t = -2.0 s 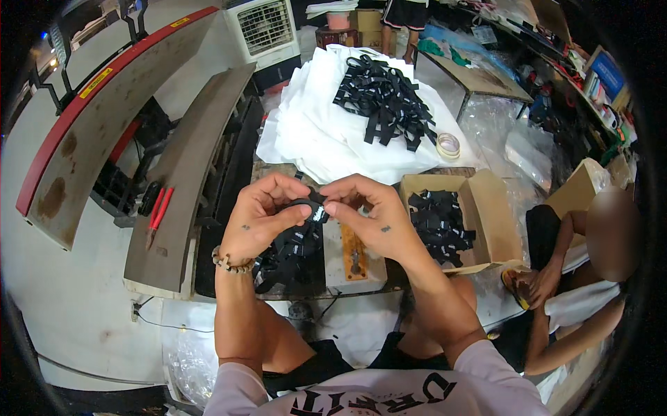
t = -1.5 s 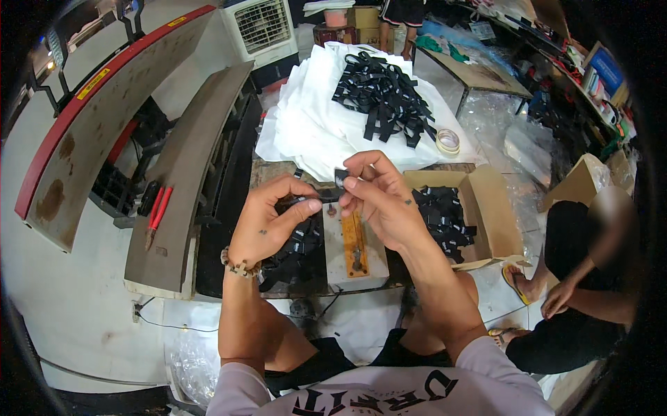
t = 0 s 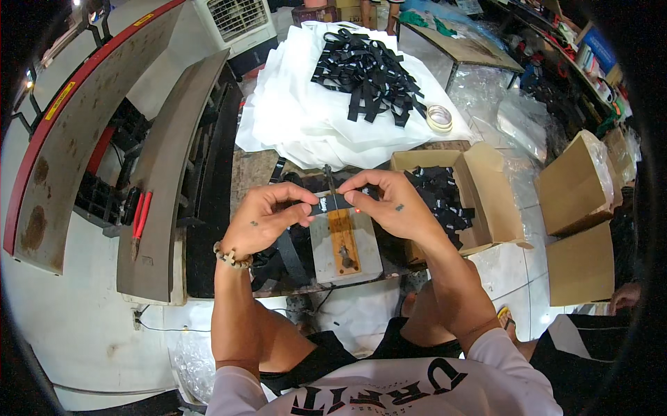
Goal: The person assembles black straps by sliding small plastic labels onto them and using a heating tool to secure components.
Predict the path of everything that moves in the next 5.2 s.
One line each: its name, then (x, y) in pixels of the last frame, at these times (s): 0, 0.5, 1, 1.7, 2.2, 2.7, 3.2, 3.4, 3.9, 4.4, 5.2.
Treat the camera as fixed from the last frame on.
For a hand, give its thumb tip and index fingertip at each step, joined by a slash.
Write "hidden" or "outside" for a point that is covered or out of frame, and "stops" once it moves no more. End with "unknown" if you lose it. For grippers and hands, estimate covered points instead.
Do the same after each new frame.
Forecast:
black printed label strap: (324, 204) (324, 205) (308, 207) (323, 207) (328, 203) (326, 205) (326, 205) (325, 208) (294, 199) (333, 203) (330, 203)
left hand: (309, 207)/(315, 202) (310, 209)/(317, 203) (296, 210)/(302, 203) (319, 215)/(318, 200) (313, 205)/(315, 200) (314, 206)/(318, 200) (315, 209)/(318, 201) (315, 210)/(317, 204) (288, 199)/(283, 187) (322, 203)/(320, 189) (315, 205)/(317, 196)
right hand: (350, 194)/(344, 192) (350, 197)/(343, 195) (374, 183)/(371, 174) (341, 204)/(336, 184) (361, 192)/(353, 190) (361, 193)/(352, 192) (360, 196)/(352, 194) (358, 195)/(351, 193) (426, 187)/(424, 181) (347, 198)/(342, 184) (361, 190)/(355, 188)

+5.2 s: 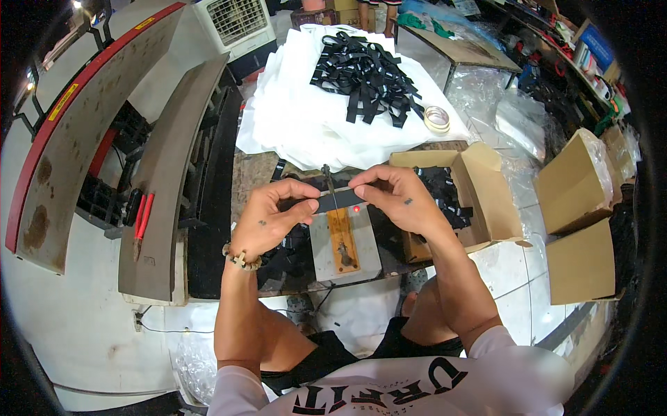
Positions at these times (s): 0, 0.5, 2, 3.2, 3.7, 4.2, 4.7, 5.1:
black printed label strap: (329, 202) (330, 202) (289, 180) (228, 143) (210, 200) (219, 173) (207, 144) (202, 120)
left hand: (314, 204)/(317, 195) (314, 204)/(317, 196) (275, 194)/(274, 180) (235, 147)/(237, 144) (226, 221)/(216, 190) (180, 206)/(185, 199) (165, 203)/(161, 193) (177, 205)/(169, 193)
right hand: (359, 189)/(354, 187) (359, 191)/(353, 190) (358, 184)/(355, 171) (391, 152)/(390, 148) (231, 209)/(215, 178) (262, 137)/(266, 139) (272, 70)/(274, 67) (242, 20)/(248, 18)

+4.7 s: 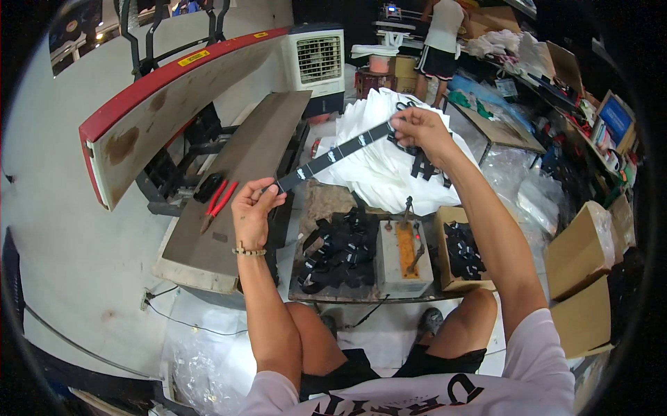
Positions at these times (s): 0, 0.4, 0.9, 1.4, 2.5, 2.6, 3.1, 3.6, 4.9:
black printed label strap: (333, 156) (339, 137) (338, 171) (362, 220) (376, 245) (365, 250) (379, 211) (407, 217) (404, 224)
left hand: (274, 188)/(271, 180) (287, 193)/(281, 182) (311, 189)/(302, 170) (365, 208)/(368, 203) (349, 192)/(357, 184) (341, 194)/(348, 186) (371, 208)/(377, 204) (403, 219)/(402, 212) (400, 223)/(400, 218)
right hand: (394, 122)/(393, 120) (386, 81)/(386, 80) (339, 130)/(337, 129) (380, 194)/(378, 188) (369, 198)/(363, 193) (363, 198)/(358, 192) (393, 207)/(389, 203) (419, 219)/(415, 214) (415, 225)/(411, 220)

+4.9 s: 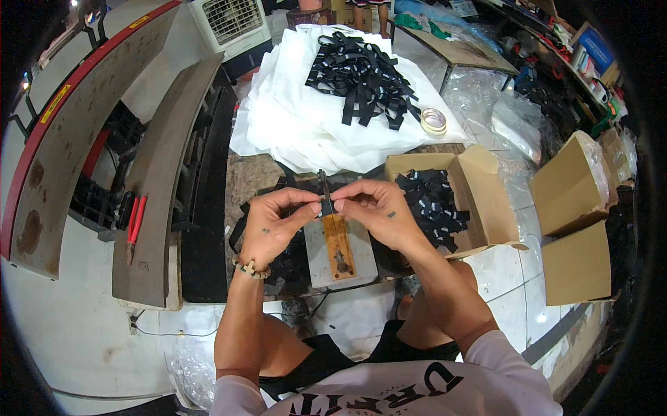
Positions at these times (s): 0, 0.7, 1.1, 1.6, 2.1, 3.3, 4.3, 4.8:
black printed label strap: (324, 207) (304, 203) (327, 207) (328, 204) (328, 205) (332, 212) (327, 207) (327, 206)
left hand: (317, 208)/(318, 199) (297, 202)/(296, 193) (316, 211)/(316, 196) (313, 205)/(313, 199) (314, 206)/(315, 200) (322, 214)/(321, 202) (313, 204)/(313, 201) (312, 206)/(313, 203)
right hand: (340, 205)/(334, 199) (379, 197)/(377, 189) (347, 207)/(341, 186) (361, 195)/(353, 190) (361, 198)/(353, 193) (355, 206)/(352, 185) (364, 194)/(357, 190) (362, 197)/(356, 193)

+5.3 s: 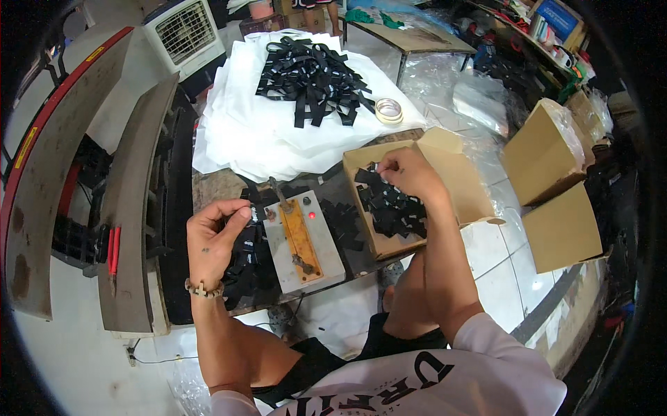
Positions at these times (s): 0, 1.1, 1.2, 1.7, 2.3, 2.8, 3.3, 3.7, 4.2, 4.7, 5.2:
black printed label strap: (256, 214) (285, 214) (285, 214) (286, 213) (286, 214) (260, 213) (293, 218) (284, 209) (285, 212) stops
left hand: (249, 210)/(249, 205) (272, 214)/(270, 207) (272, 213)/(271, 207) (274, 211)/(276, 208) (275, 213)/(276, 209) (255, 212)/(254, 206) (284, 219)/(282, 209) (272, 212)/(270, 202) (273, 213)/(273, 206) stops
right hand: (383, 173)/(382, 167) (309, 202)/(305, 198) (310, 200)/(304, 197) (311, 199)/(305, 196) (309, 200)/(304, 199) (375, 178)/(372, 174) (298, 225)/(291, 206) (310, 198)/(306, 194) (308, 202)/(304, 198) stops

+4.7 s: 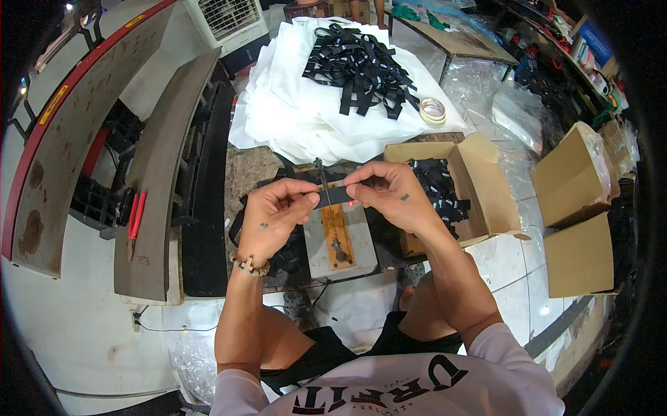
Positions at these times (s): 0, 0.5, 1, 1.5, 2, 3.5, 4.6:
black printed label strap: hidden hidden hidden (282, 173) (227, 196) (347, 315) hidden
left hand: (316, 197)/(316, 190) (316, 198)/(317, 191) (266, 210)/(266, 205) (281, 186)/(285, 178) (201, 169)/(201, 176) (275, 331)/(278, 325) (304, 341)/(299, 320)
right hand: (352, 191)/(346, 185) (350, 190)/(347, 186) (423, 182)/(421, 177) (427, 178)/(424, 173) (454, 131)/(451, 133) (429, 283)/(424, 287) (305, 341)/(302, 334)

